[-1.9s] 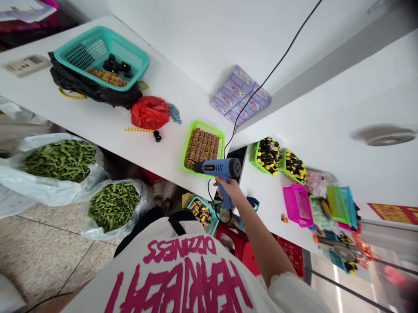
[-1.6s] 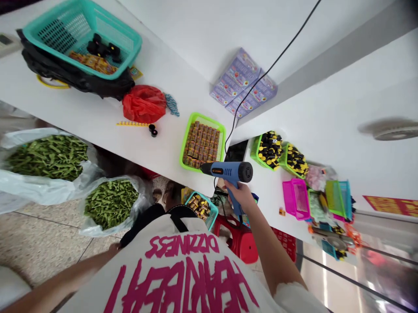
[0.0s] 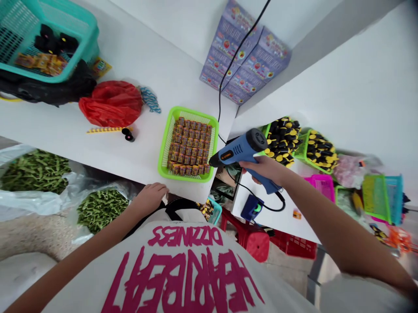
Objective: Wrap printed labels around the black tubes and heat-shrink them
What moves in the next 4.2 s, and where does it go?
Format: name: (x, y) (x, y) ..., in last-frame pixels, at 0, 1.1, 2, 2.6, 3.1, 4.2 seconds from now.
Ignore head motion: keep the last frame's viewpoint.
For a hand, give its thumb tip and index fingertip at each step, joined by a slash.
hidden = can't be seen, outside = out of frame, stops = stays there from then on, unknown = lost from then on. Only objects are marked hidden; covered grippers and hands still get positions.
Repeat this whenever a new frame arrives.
blue heat gun: (240, 150) (202, 161) (241, 179) (221, 178) hidden (261, 188)
left hand: (161, 195)/(169, 193) (133, 210)/(131, 203) (166, 187)/(171, 175) (133, 198)/(130, 191) (181, 183)/(186, 172) (190, 182)/(195, 173)
right hand: (240, 163)/(246, 170) (197, 172)/(200, 180) (231, 189)/(232, 196) (217, 192)/(220, 196) unknown

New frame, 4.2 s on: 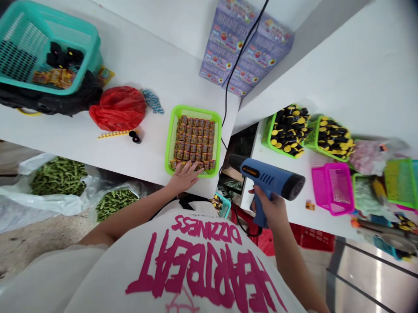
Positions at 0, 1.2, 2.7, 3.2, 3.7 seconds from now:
blue heat gun: (268, 179) hidden (277, 190) (281, 191) (286, 193)
left hand: (196, 178)/(201, 169) (190, 176)/(195, 169) (204, 171)/(210, 164) (161, 177)/(158, 167) (197, 176)/(192, 160)

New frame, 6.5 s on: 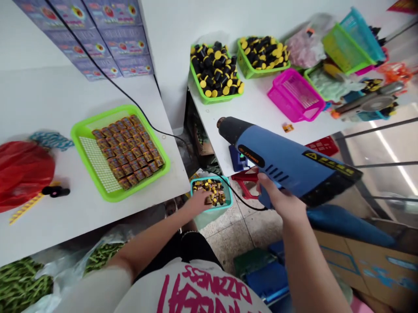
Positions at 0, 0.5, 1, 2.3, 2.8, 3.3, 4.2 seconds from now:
blue heat gun: (284, 163) (208, 165) (165, 161) (78, 121) (93, 138) (87, 136) (98, 113)
left hand: (211, 207)/(212, 192) (162, 233)/(159, 231) (66, 227)/(55, 240) (67, 226)/(58, 235) (71, 225)/(59, 234) stops
right hand: (257, 173)/(257, 180) (201, 181)/(207, 183) (162, 179)/(174, 184) (85, 136)/(107, 134) (101, 147)/(107, 138) (98, 151)/(111, 146) (105, 123)/(117, 113)

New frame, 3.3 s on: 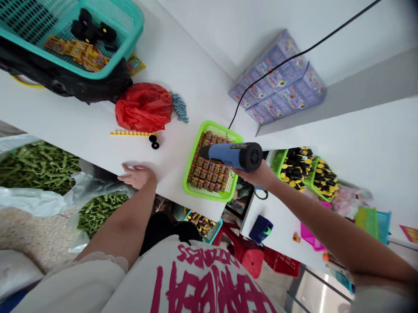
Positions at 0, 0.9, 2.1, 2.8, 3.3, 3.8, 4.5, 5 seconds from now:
blue heat gun: (233, 155) (247, 146) (259, 143) (250, 168) (252, 181) (260, 144) (257, 187) (265, 148)
right hand: (234, 173)/(239, 173) (247, 157)/(256, 156) (259, 159)/(261, 157) (254, 181)/(254, 178) (258, 193)/(263, 192) (261, 156)/(269, 157) (264, 201)/(264, 196) (265, 160)/(271, 165)

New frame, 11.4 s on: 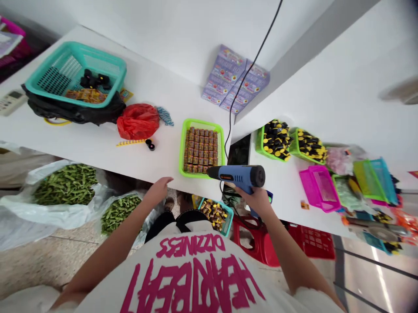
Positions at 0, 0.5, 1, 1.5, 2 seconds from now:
blue heat gun: (239, 177) (235, 157) (215, 151) (248, 155) (228, 157)
left hand: (166, 184)/(172, 181) (198, 184)/(197, 176) unknown
right hand: (237, 189)/(242, 191) (235, 167)/(237, 172) (219, 161)/(221, 163) (245, 164)/(249, 171) (230, 167)/(233, 173)

